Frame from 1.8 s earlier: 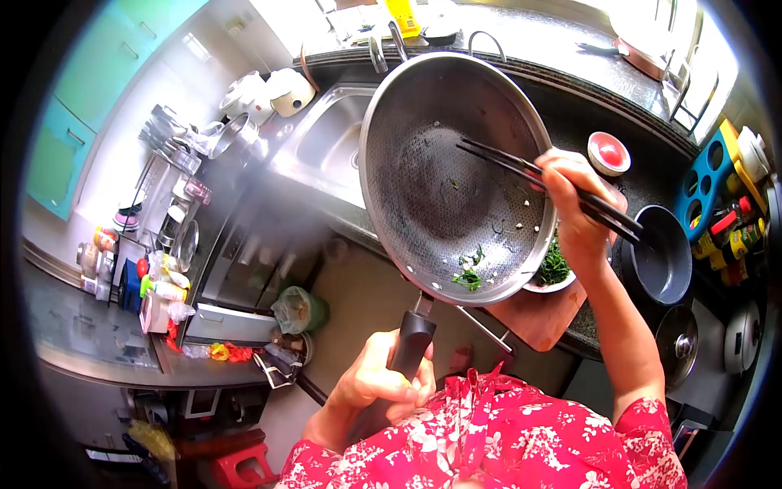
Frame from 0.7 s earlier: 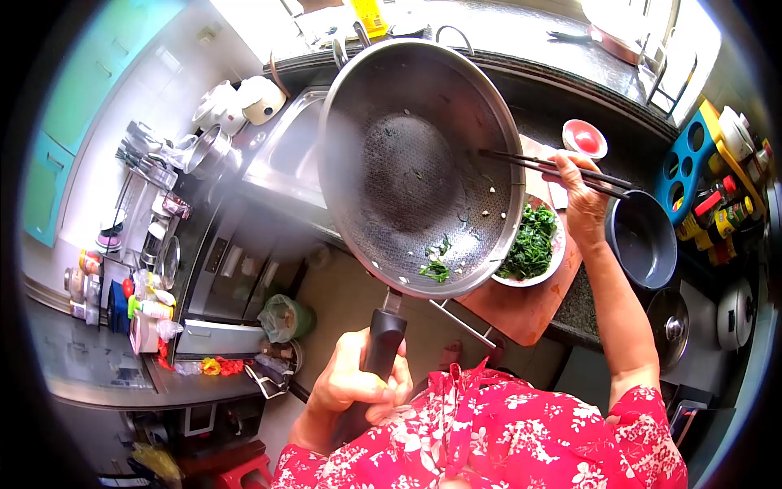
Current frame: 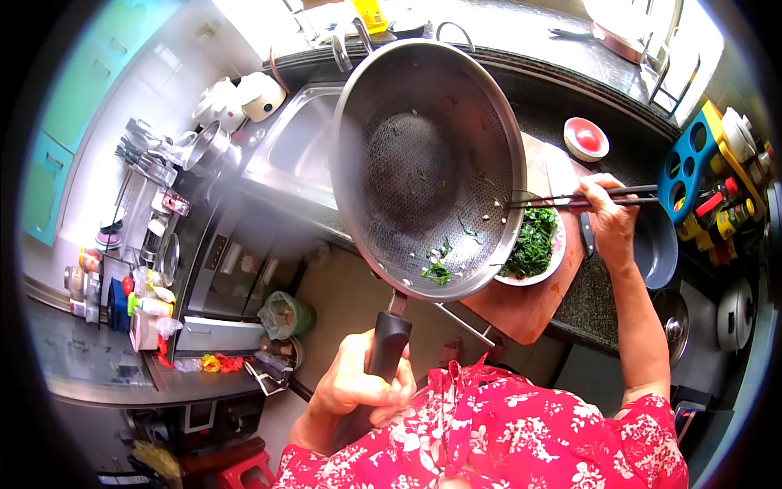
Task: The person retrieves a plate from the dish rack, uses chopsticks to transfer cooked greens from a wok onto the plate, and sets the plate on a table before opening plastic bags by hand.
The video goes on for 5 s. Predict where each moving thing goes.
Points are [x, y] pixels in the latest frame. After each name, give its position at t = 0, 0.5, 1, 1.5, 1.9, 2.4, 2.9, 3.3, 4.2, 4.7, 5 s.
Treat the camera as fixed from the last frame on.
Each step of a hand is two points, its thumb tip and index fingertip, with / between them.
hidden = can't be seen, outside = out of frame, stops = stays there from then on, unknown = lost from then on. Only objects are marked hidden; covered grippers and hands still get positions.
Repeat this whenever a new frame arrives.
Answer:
steel wok with black handle: [429, 170] [424, 171] [431, 171] [432, 174] [427, 181] [426, 186] [422, 183] [427, 180] [441, 167] [450, 162] [457, 160]
pair of black chopsticks: [580, 198] [579, 208] [576, 235] [571, 241] [581, 232] [593, 248] [597, 252] [507, 273] [520, 288] [537, 318] [506, 325]
cooked greens: [437, 268] [437, 268] [437, 268] [437, 268] [437, 268] [437, 268] [437, 268] [426, 280] [450, 261] [479, 249] [492, 246]
left hand: [396, 396]/[408, 359] [393, 402]/[407, 356] [398, 400]/[411, 354] [398, 405]/[408, 359] [393, 411]/[395, 374] [389, 418]/[393, 379] [392, 413]/[393, 376] [395, 412]/[400, 371] [413, 402]/[417, 354] [418, 391]/[417, 354] [421, 390]/[419, 351]
right hand: [585, 183]/[580, 188] [589, 193]/[584, 198] [583, 226]/[578, 228] [574, 240]/[573, 238] [587, 226]/[584, 224] [610, 236]/[601, 239] [607, 246]/[602, 243] [541, 261]/[531, 258] [555, 283]/[543, 282] [543, 328]/[542, 311] [518, 342]/[521, 325]

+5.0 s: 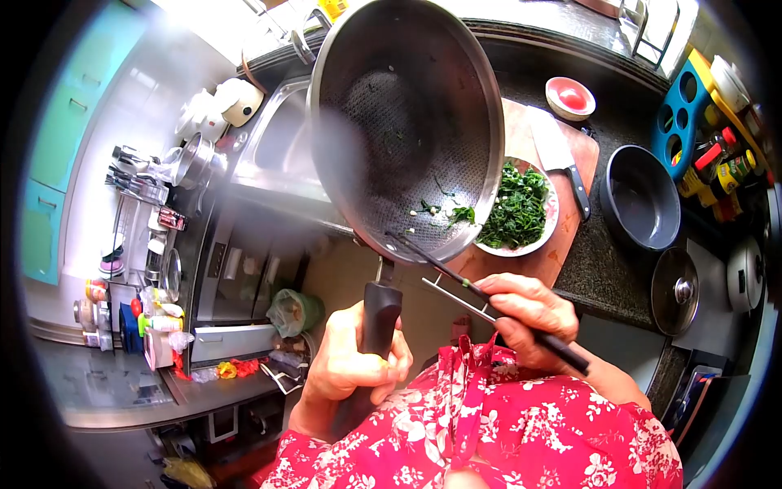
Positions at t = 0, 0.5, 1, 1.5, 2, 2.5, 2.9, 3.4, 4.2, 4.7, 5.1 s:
steel wok with black handle: [407, 131] [410, 131] [409, 134] [418, 133] [419, 134] [419, 133] [417, 136] [397, 133] [388, 138] [401, 134] [408, 132]
pair of black chopsticks: [484, 298] [500, 278] [530, 241] [535, 248] [530, 234] [556, 236] [583, 240] [576, 240] [564, 245] [585, 235] [555, 182]
cooked greens: [461, 215] [464, 216] [467, 220] [480, 218] [510, 216] [517, 213] stops
left hand: [396, 372]/[393, 332] [400, 371]/[397, 336] [399, 376]/[397, 341] [402, 376]/[401, 341] [405, 379]/[404, 349] [406, 380]/[408, 340] [408, 379]/[409, 341] [409, 373]/[401, 350] [408, 367]/[406, 333] [395, 367]/[396, 326] [391, 366]/[396, 323]
right hand: [500, 315]/[499, 298] [506, 288]/[508, 274] [532, 233]/[527, 237] [556, 236]/[544, 238] [541, 233]/[536, 230] [567, 234]/[564, 234] [593, 238]/[585, 239] [601, 241]/[592, 234] [588, 251]/[580, 242] [602, 233]/[596, 230] [543, 169]/[540, 170]

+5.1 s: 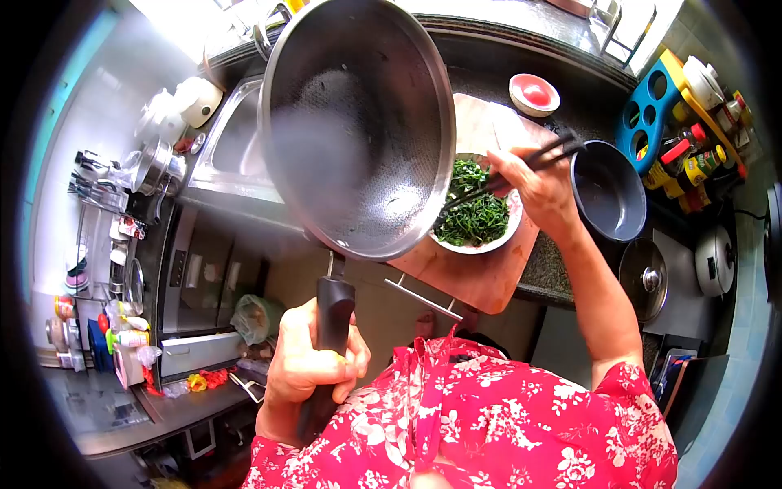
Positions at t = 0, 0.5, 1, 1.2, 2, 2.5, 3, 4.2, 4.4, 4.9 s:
steel wok with black handle: [358, 128] [343, 132] [352, 135] [353, 133] [363, 130] [350, 136] [345, 140] [284, 191] [288, 204] [269, 239]
pair of black chopsticks: [511, 175] [528, 174] [527, 143] [515, 163] [482, 131] [539, 129] [546, 167] [521, 153] [446, 139] [417, 157]
left hand: [350, 367]/[352, 323] [339, 375]/[342, 330] [338, 383]/[345, 337] [341, 378]/[346, 335] [349, 376]/[352, 333] [341, 381]/[348, 331] [334, 377]/[342, 327] [271, 379]/[304, 341] [281, 408]/[312, 366] [296, 428]/[317, 388]
right hand: [498, 163]/[495, 164] [537, 143]/[528, 157] [525, 112]/[524, 132] [515, 122]/[516, 148] [456, 100]/[474, 127] [531, 95]/[529, 120] [569, 143]/[559, 155] [517, 126]/[507, 135] [432, 128]/[430, 129] [418, 136]/[419, 148]

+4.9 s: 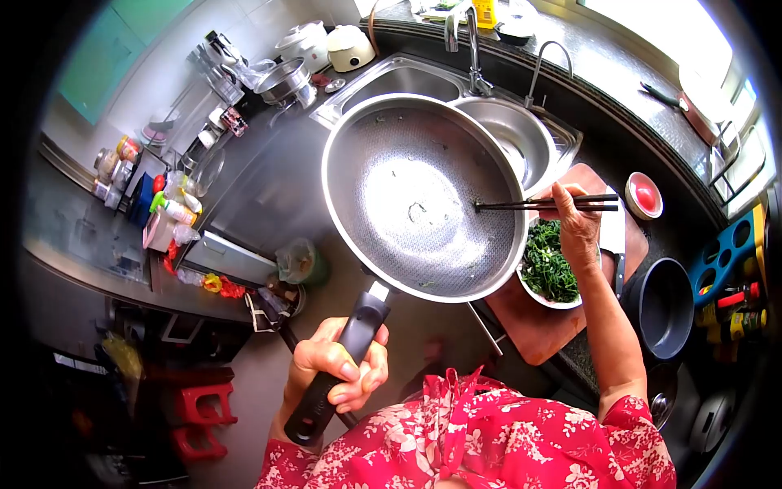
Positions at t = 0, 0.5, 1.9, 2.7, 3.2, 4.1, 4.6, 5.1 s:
steel wok with black handle: [424, 198] [302, 191] [290, 85] [314, 76] [314, 78] [310, 84] [314, 83] [327, 83]
pair of black chopsticks: [547, 203] [454, 149] [362, 76] [328, 51] [386, 81] [373, 91] [369, 71] [369, 71]
left hand: [344, 369]/[384, 343] [257, 319]/[285, 303] [250, 136]/[272, 133] [293, 112]/[297, 112] [294, 118]/[299, 118] [287, 129]/[298, 128] stops
right hand: [557, 186]/[551, 196] [485, 122]/[473, 134] [389, 48]/[373, 60] [346, 22]/[333, 37] [399, 64]/[394, 72] [372, 83]/[375, 88] [368, 64]/[371, 65] [365, 72]/[367, 71]

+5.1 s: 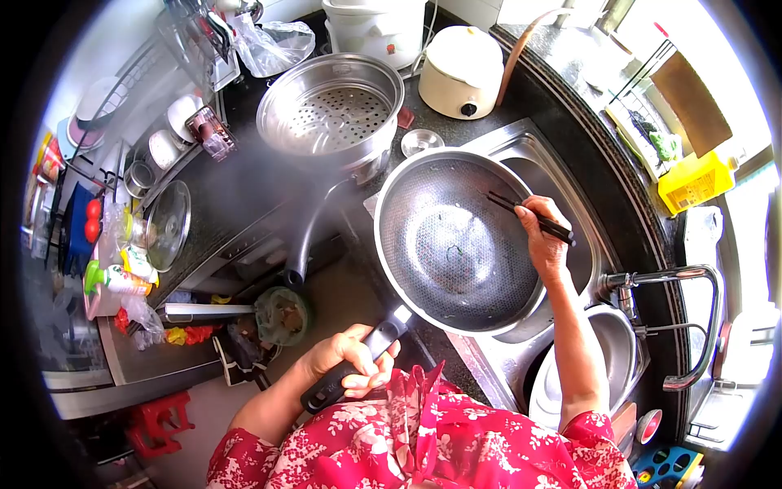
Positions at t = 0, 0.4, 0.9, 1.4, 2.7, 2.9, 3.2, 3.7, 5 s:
steel wok with black handle: [462, 241] [460, 240] [459, 241] [455, 240] [440, 250] [444, 247] [468, 243] stops
pair of black chopsticks: [530, 216] [540, 216] [552, 217] [545, 219] [559, 225] [571, 229] [588, 242] [547, 235] [553, 241]
right hand: [522, 210]/[526, 209] [535, 203]/[532, 205] [554, 204]/[549, 205] [555, 204]/[548, 211] [578, 209]/[566, 219] [596, 216]/[580, 223] [609, 230]/[596, 233] [545, 225]/[542, 223] [565, 229]/[556, 233]

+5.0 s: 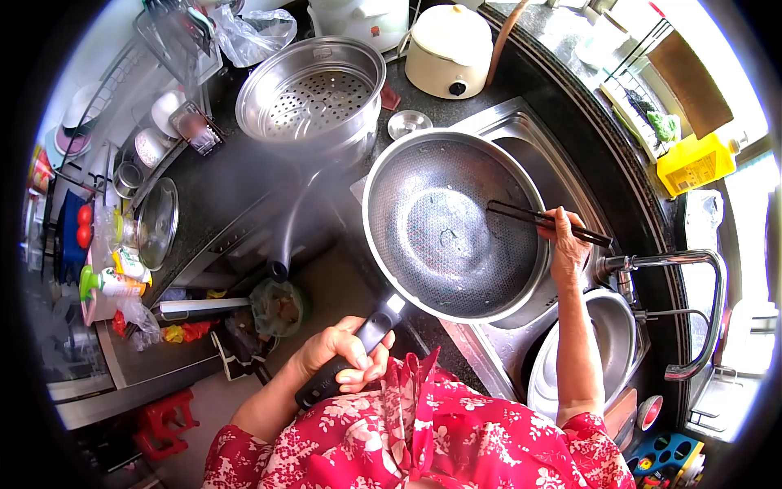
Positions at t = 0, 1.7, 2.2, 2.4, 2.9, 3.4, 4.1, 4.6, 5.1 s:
steel wok with black handle: [456, 226] hidden [452, 225] [451, 224] [432, 231] [460, 256] [478, 257] [481, 256] [474, 260]
pair of black chopsticks: [549, 222] [569, 219] [600, 362] [623, 417] [573, 262] [573, 275] [561, 300] [546, 286] [546, 286]
right hand: [562, 210]/[552, 214] [609, 213]/[586, 214] [679, 272]/[649, 280] [690, 288]/[665, 310] [620, 251]/[595, 259] [595, 267]/[580, 264] [562, 295]/[558, 292] [549, 281]/[549, 279] [550, 281]/[548, 278]

